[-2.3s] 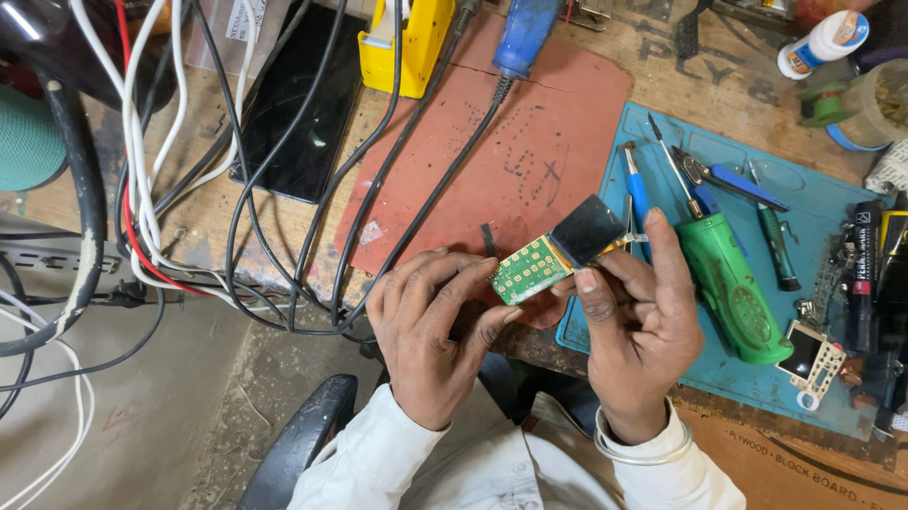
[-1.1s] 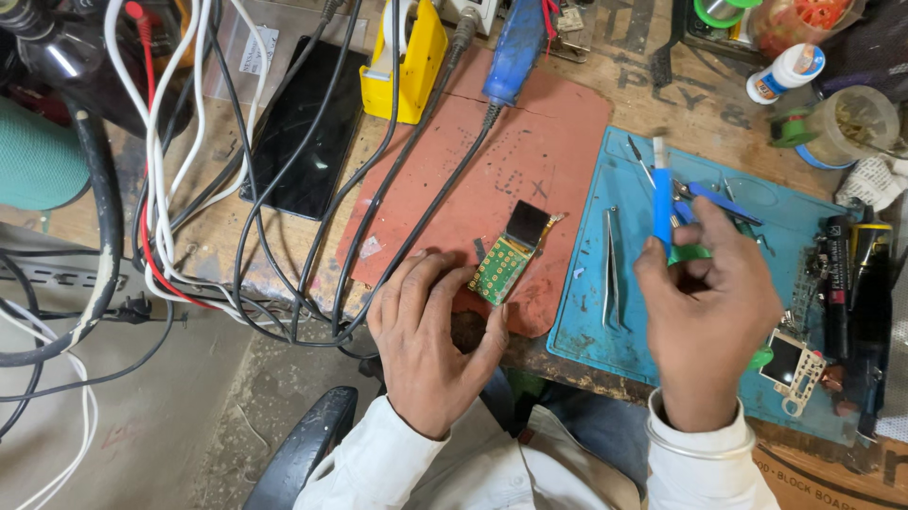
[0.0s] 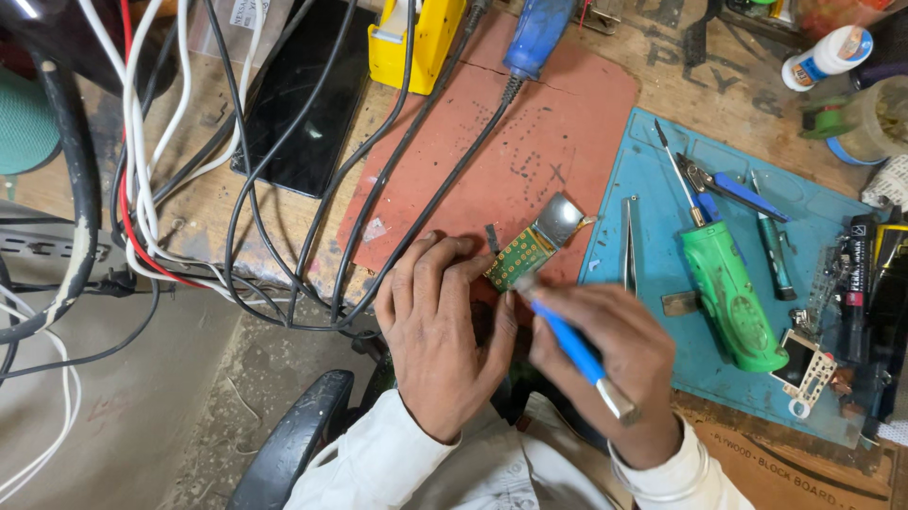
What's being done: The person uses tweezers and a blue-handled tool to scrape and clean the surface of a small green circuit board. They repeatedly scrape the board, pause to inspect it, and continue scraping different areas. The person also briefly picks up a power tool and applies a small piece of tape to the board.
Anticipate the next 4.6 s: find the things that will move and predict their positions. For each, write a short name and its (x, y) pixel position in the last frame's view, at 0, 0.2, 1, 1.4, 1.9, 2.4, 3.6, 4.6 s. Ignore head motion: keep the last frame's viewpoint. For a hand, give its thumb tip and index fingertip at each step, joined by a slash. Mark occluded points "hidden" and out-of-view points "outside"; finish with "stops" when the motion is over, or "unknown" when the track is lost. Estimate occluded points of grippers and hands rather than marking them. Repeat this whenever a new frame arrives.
blue-handled scraper brush tool: (573, 348) (571, 350) (587, 329) (586, 337) (595, 324) (583, 337) (587, 338) (621, 329)
left hand: (507, 299)/(482, 255) (505, 300)/(482, 254) (491, 296)/(476, 256) (497, 281)/(474, 256) (498, 282)/(474, 258) (499, 283)/(475, 259) (511, 300)/(487, 256) (509, 300)/(486, 254)
right hand: (539, 323)/(545, 288) (539, 326)/(542, 291) (544, 317)/(554, 278) (542, 323)/(549, 286) (548, 311)/(556, 271) (547, 319)/(556, 282) (552, 312)/(557, 275) (574, 317)/(587, 273)

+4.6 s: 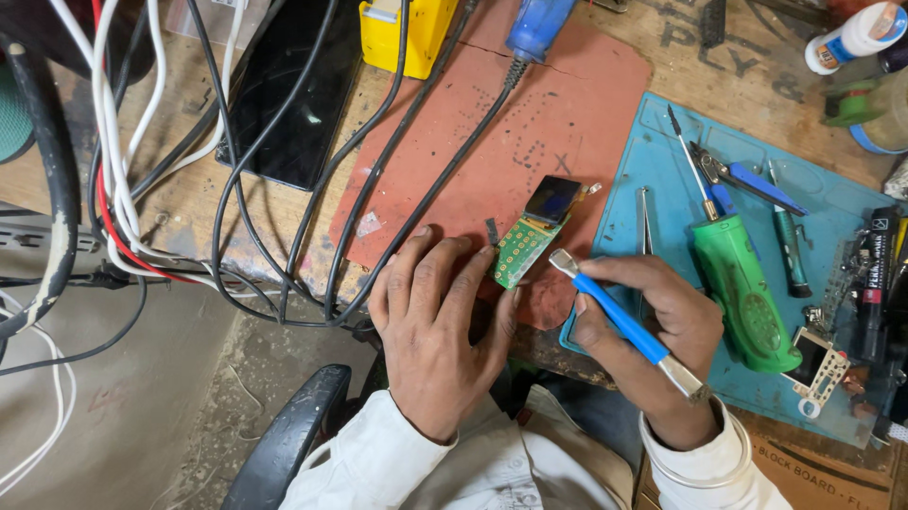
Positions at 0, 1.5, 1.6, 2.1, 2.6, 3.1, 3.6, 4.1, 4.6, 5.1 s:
blue-handled scraper brush tool: (626, 324) (621, 266) (591, 307) (599, 298) (597, 290) (596, 285) (605, 269) (608, 262) (611, 255) (571, 300)
left hand: (510, 294)/(487, 247) (524, 293)/(492, 253) (525, 293)/(492, 253) (523, 294)/(488, 249) (515, 308)/(489, 249) (500, 325)/(490, 250) stops
right hand: (577, 312)/(591, 267) (565, 275)/(591, 250) (545, 300)/(560, 268) (550, 300)/(567, 272) (545, 299)/(566, 276) (543, 293)/(558, 270) (543, 277)/(556, 253) (548, 271)/(567, 248) (552, 262)/(570, 241) (531, 316)/(542, 291)

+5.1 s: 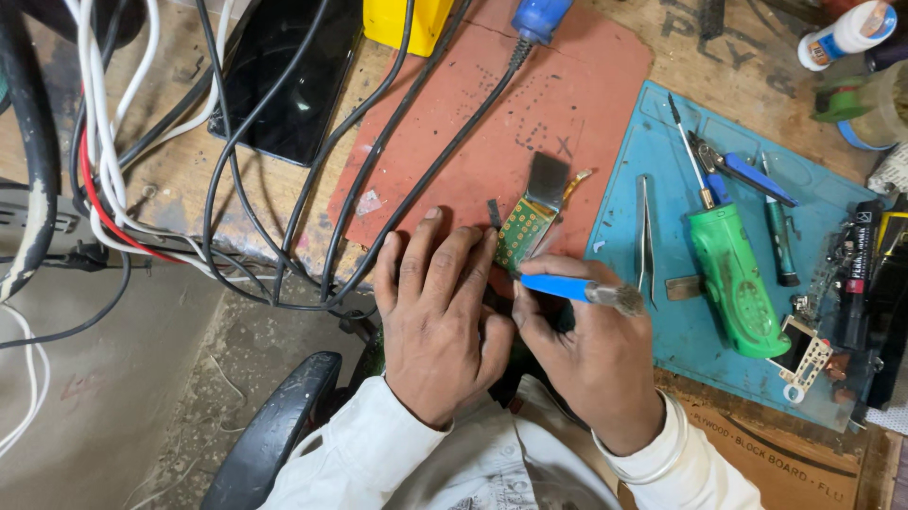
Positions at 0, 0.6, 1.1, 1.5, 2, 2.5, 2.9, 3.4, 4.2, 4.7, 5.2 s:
blue-handled scraper brush tool: (565, 288) (627, 307) (600, 322) (597, 314) (591, 312) (579, 312) (570, 335) (575, 331) (581, 330) (578, 338) (574, 341)
left hand: (495, 310)/(485, 235) (520, 285)/(494, 237) (514, 286)/(489, 240) (510, 287)/(487, 238) (505, 290)/(482, 238) (499, 288)/(479, 238) (503, 288)/(481, 237) (503, 288)/(482, 239) (500, 290)/(481, 239) stops
right hand: (525, 304)/(537, 278) (585, 287)/(591, 253) (565, 309)/(584, 275) (563, 292)/(586, 266) (559, 295)/(578, 265) (550, 295)/(571, 268) (528, 314)/(543, 287) (522, 321)/(544, 289) (527, 322)/(546, 289) (530, 332)/(543, 296) (527, 332)/(540, 296)

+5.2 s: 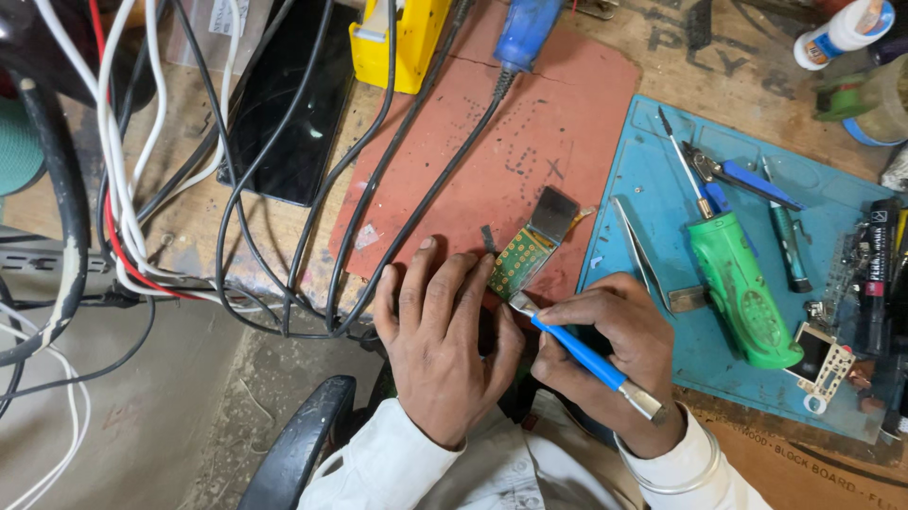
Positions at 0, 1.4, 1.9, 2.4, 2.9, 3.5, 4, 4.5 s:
blue-handled scraper brush tool: (585, 356) (581, 341) (582, 344) (578, 360) (578, 347) (582, 330) (586, 339) (583, 339)
left hand: (503, 312)/(483, 259) (512, 304)/(480, 256) (502, 314)/(478, 257) (496, 329)/(482, 256) stops
right hand: (538, 348)/(547, 312) (541, 318)/(555, 295) (533, 331)/(547, 302) (538, 336)/(546, 314) (543, 325)/(549, 303) (543, 311)/(554, 287) (531, 337)/(546, 304) (534, 327)/(544, 299)

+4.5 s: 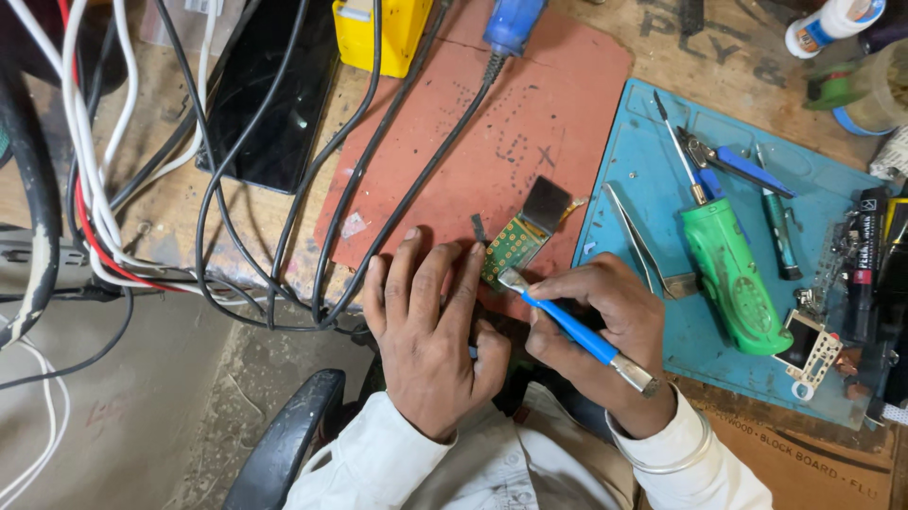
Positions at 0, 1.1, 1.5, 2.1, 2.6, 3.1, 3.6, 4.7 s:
blue-handled scraper brush tool: (575, 330) (576, 312) (582, 304) (553, 338) (568, 321) (589, 300) (567, 332) (556, 348)
left hand: (486, 325)/(473, 248) (506, 292)/(476, 247) (505, 293)/(476, 248) (499, 295)/(475, 247) (505, 293)/(476, 248) (503, 292)/(477, 245) (506, 292)/(478, 248) (505, 303)/(480, 248)
right hand: (525, 318)/(536, 290) (542, 293)/(556, 264) (535, 285)/(550, 256) (513, 307)/(526, 275) (527, 303)/(537, 275) (533, 286)/(547, 253) (535, 298)/(545, 271) (511, 313)/(524, 280)

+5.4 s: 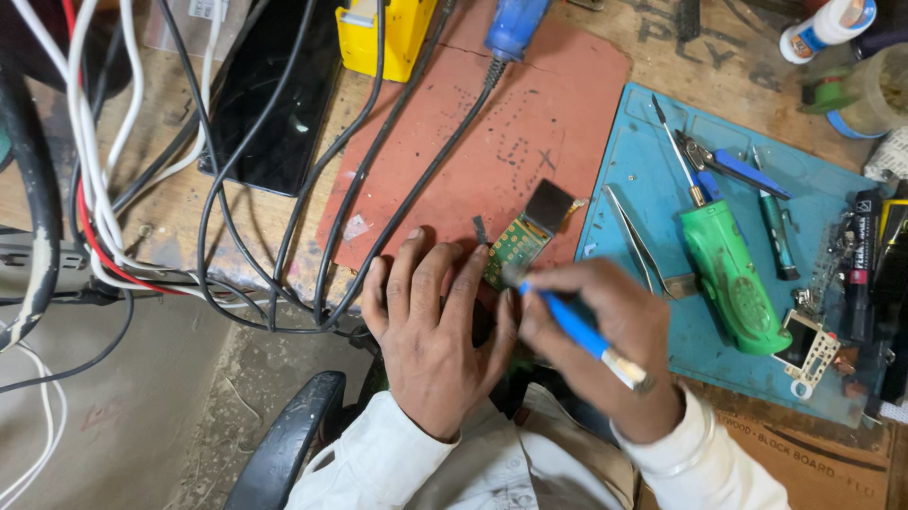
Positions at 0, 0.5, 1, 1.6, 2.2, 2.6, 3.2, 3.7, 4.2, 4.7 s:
blue-handled scraper brush tool: (573, 324) (601, 294) (561, 350) (589, 298) (667, 293) (703, 303) (573, 331) (590, 312) (579, 315) (688, 342)
left hand: (506, 299)/(477, 248) (503, 294)/(478, 248) (504, 304)/(479, 253) (499, 301)/(475, 247) (506, 294)/(477, 244) (506, 293)/(477, 243) (508, 296)/(480, 246) (507, 294)/(478, 242) (505, 295)/(477, 241) (457, 294)/(439, 314)
right hand: (535, 304)/(544, 280) (553, 280)/(563, 253) (526, 305)/(540, 276) (555, 290)/(569, 261) (643, 303)/(631, 291) (663, 313)/(658, 272) (543, 309)/(542, 291) (570, 285)/(557, 276) (567, 289)/(567, 279) (694, 315)/(673, 311)

